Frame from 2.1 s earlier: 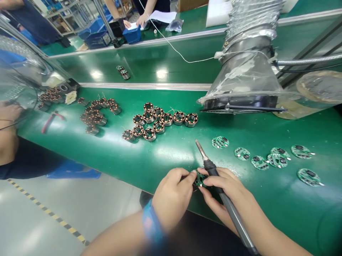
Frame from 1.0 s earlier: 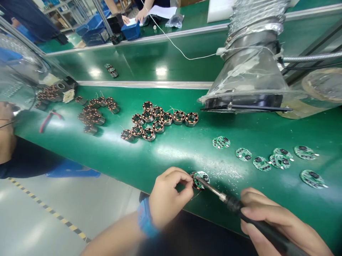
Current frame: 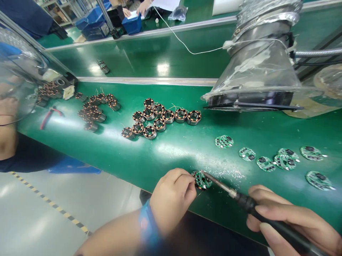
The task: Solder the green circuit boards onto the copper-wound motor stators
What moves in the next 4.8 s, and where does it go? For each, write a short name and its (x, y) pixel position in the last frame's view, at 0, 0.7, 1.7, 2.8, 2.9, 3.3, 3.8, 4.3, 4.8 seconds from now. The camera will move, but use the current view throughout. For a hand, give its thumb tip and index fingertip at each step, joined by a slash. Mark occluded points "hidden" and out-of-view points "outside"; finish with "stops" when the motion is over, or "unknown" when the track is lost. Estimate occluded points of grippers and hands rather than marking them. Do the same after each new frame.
soldering iron: (238, 204) (229, 192) (266, 207) hidden hidden (239, 191) (218, 180) (242, 168) (243, 160)
stator with green circuit board: (202, 180) (205, 177) (207, 178) (204, 176) (204, 177) (209, 180) (198, 176) (185, 160) (185, 160)
copper-wound stator: (150, 132) (150, 132) (150, 132) (150, 132) (150, 132) (150, 132) (150, 132) (166, 174) (199, 178)
left hand: (190, 181)/(196, 182) (197, 187)/(200, 187) (193, 178)/(194, 182) (192, 179)/(194, 182) (193, 179)/(194, 182) (197, 182)/(200, 165) (183, 181)/(188, 155) (164, 181)/(169, 179) (194, 187)/(198, 175)

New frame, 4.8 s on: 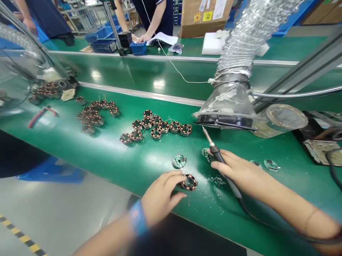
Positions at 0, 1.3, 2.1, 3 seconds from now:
soldering iron: (223, 168) (218, 188) (204, 193) (209, 191)
round green circuit board: (207, 154) (189, 181) (187, 179) (188, 183)
left hand: (184, 191)/(187, 180) (179, 184)/(172, 177) (180, 191)/(184, 192) (175, 175)/(174, 178)
right hand: (222, 168)/(210, 167) (204, 190)/(198, 185) (189, 187)/(188, 186) (194, 192)/(192, 187)

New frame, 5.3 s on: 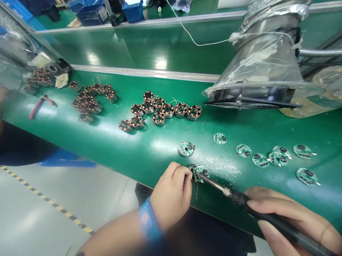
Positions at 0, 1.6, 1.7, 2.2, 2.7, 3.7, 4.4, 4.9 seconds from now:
soldering iron: (251, 208) (255, 210) (251, 214) (238, 216) (232, 207) (223, 193) (247, 220) hidden
left hand: (187, 175)/(192, 179) (192, 172)/(192, 174) (191, 172)/(192, 175) (189, 171)/(191, 175) (190, 172)/(193, 175) (194, 183)/(201, 179) (191, 178)/(191, 183) (192, 177)/(191, 182)
right hand: (261, 213)/(252, 205) (252, 220)/(249, 202) (256, 226)/(249, 211) (246, 226)/(239, 215) unknown

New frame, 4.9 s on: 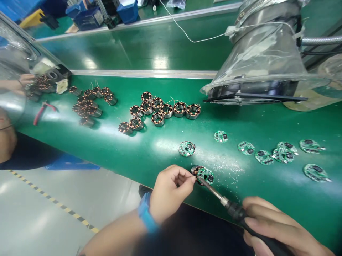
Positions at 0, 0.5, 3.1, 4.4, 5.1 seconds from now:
soldering iron: hidden hidden hidden (258, 188) (228, 182)
stator with green circuit board: (186, 149) (186, 149) (195, 34) (111, 46) (111, 46)
round green circuit board: (205, 176) (204, 177) hidden (109, 53) (109, 53)
copper-wound stator: (200, 174) (200, 175) hidden (110, 57) (110, 57)
round green circuit board: (246, 148) (246, 148) (246, 148) (220, 171) (200, 169)
copper-wound stator: (193, 111) (193, 111) (193, 111) (199, 169) (198, 171)
left hand: (194, 178)/(193, 182) (194, 178)/(192, 183) (190, 62)/(184, 50) (195, 158)/(197, 163) (194, 169)/(198, 169)

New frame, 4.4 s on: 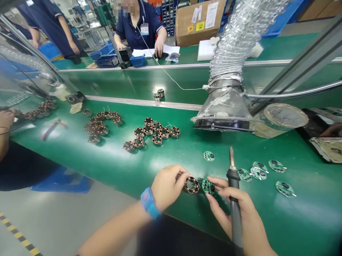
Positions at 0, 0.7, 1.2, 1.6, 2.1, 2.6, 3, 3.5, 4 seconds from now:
soldering iron: (235, 198) (214, 194) (213, 195) (231, 198) (226, 217) (234, 211) (212, 195) stops
round green circuit board: (208, 186) (193, 185) stops
left hand: (188, 174)/(189, 179) (187, 184)/(190, 184) (183, 184)/(191, 181) (186, 183)/(187, 184) (185, 184)/(185, 186) (185, 184)/(185, 186) (181, 187)/(184, 182) (182, 176)/(186, 173) (188, 179)/(194, 178)
right hand: (212, 196)/(219, 194) (199, 192)/(196, 186) (200, 192)/(196, 187) (220, 199)/(214, 182) (227, 223)/(224, 214) (237, 218)/(235, 210) (195, 191)/(198, 184) stops

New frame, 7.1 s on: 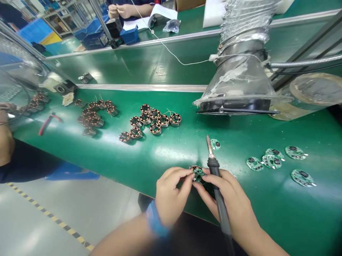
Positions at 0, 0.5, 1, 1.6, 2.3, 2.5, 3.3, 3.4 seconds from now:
soldering iron: (219, 189) (232, 191) (236, 207) (238, 208) (228, 193) (226, 192) (224, 166) (229, 168)
round green circuit board: (198, 174) (197, 177) (198, 178) (198, 178) (206, 180) (204, 179) (183, 149) (183, 149)
copper-wound stator: (196, 171) (196, 174) (198, 174) (198, 174) (202, 177) (201, 176) (184, 152) (184, 152)
left hand: (190, 175)/(193, 172) (187, 174)/(190, 171) (187, 174)/(190, 177) (186, 173)/(189, 177) (194, 179)/(203, 173) (195, 178)/(205, 176) (154, 138)/(158, 129) (153, 138)/(156, 134)
right hand: (201, 184)/(202, 177) (210, 188)/(212, 176) (239, 212)/(234, 204) (243, 215)/(239, 207) (206, 188)/(215, 189) (203, 186)/(211, 187) (222, 159)/(213, 158) (225, 162)/(216, 161)

